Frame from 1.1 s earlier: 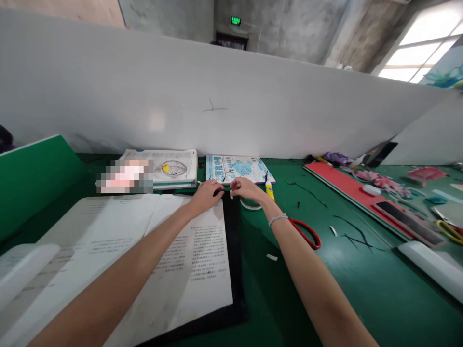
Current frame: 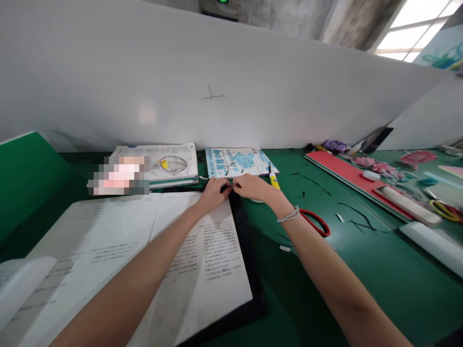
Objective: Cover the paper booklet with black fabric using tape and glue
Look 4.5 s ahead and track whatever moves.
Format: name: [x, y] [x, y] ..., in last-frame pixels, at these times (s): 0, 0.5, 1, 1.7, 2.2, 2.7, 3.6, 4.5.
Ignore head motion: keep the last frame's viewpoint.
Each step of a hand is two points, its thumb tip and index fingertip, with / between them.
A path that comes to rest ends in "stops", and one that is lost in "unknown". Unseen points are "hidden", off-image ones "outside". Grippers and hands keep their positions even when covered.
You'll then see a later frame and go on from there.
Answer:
left hand: [230, 188]/[231, 190] [231, 190]/[232, 192] [230, 189]/[231, 192] [231, 188]/[231, 191] [228, 186]/[231, 187] [210, 189]/[210, 193] [209, 202]/[222, 196] [235, 205]/[237, 196]
right hand: [238, 188]/[239, 194] [236, 189]/[239, 195] [236, 188]/[241, 193] [258, 175]/[259, 181] [237, 186]/[241, 191] [234, 187]/[242, 193] [238, 184]/[235, 185] [238, 190]/[234, 187]

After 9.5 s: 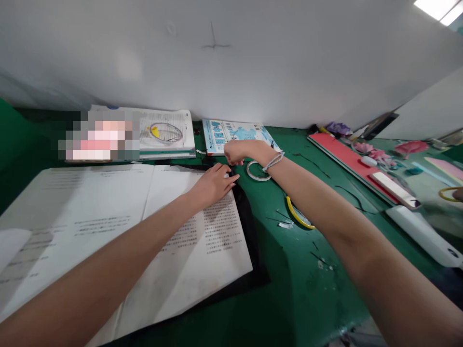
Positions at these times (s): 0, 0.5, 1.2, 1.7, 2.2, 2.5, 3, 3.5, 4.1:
black fabric: [248, 226] [248, 226] [248, 227] [248, 227] [248, 227] [248, 227] [353, 324] stops
left hand: [234, 183]/[238, 177] [234, 183]/[238, 177] [234, 183]/[238, 177] [235, 184]/[238, 178] [235, 184]/[239, 177] [234, 184]/[239, 177] [234, 183]/[240, 174] [211, 215]/[220, 207] unknown
right hand: [234, 165]/[234, 167] [235, 165]/[234, 166] [234, 161]/[230, 162] [232, 164]/[238, 161] [229, 165]/[240, 166] [229, 163]/[240, 165] [228, 159]/[236, 163] [280, 214]/[268, 214] [278, 311]/[298, 260]

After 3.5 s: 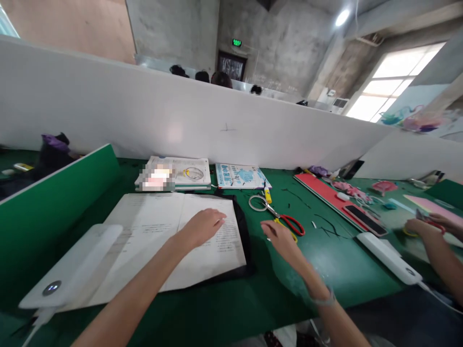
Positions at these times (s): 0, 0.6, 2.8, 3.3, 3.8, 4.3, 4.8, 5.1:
paper booklet: [170, 236] [170, 236] [200, 245] [206, 243] [215, 248] [228, 247] [224, 245] [220, 250]
left hand: [224, 220]/[229, 218] [105, 309]/[101, 270] [138, 232]/[133, 231] [190, 195]/[182, 191] [242, 201]/[238, 189] [254, 218]/[252, 204] [257, 223]/[253, 210] [251, 212]/[244, 199]
right hand: [265, 226]/[259, 227] [262, 283]/[277, 255] [239, 304]/[240, 285] [237, 307]/[242, 278] [264, 278]/[262, 260] [277, 253]/[276, 239] [275, 253]/[275, 228] [260, 285]/[252, 265]

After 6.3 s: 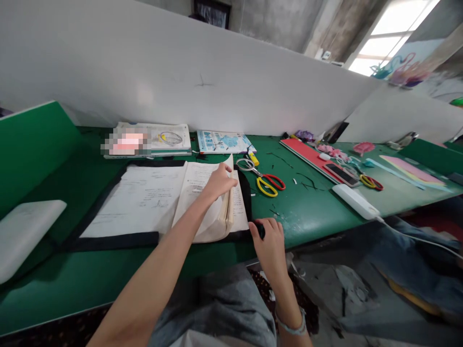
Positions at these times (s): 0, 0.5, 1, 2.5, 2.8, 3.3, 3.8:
paper booklet: [199, 200] [191, 206] [186, 204] [210, 204] [212, 203] [219, 200] [214, 195]
black fabric: [246, 197] [244, 201] [108, 233] [211, 202] [213, 199] [198, 184] [198, 160]
left hand: [236, 184]/[231, 173] [184, 172]/[178, 173] [117, 133]/[141, 151] [191, 189]/[188, 177] [202, 200]/[202, 185] [215, 208]/[215, 192] [198, 198]/[201, 203]
right hand: [252, 223]/[255, 222] [251, 228]/[249, 210] [248, 225]/[241, 223] [239, 204]/[237, 218] [236, 182]/[234, 195] [250, 196]/[250, 190] [230, 238]/[227, 223]

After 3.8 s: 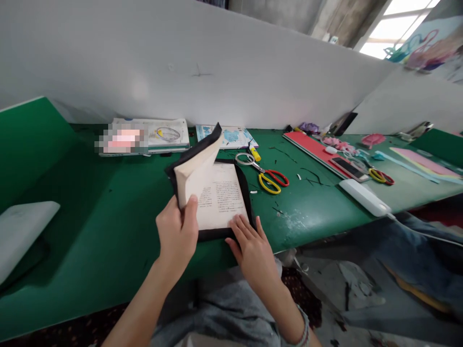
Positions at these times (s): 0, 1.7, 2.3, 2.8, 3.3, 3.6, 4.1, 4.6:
black fabric: [194, 157] hidden [190, 182] [191, 182] [191, 181] stops
right hand: [230, 239]/[227, 223] [246, 230]/[243, 229] [245, 232]/[245, 231] [250, 229]/[251, 234] [248, 225]/[248, 235] [248, 225]/[252, 236] [252, 227]/[254, 234] [243, 171]/[239, 170]

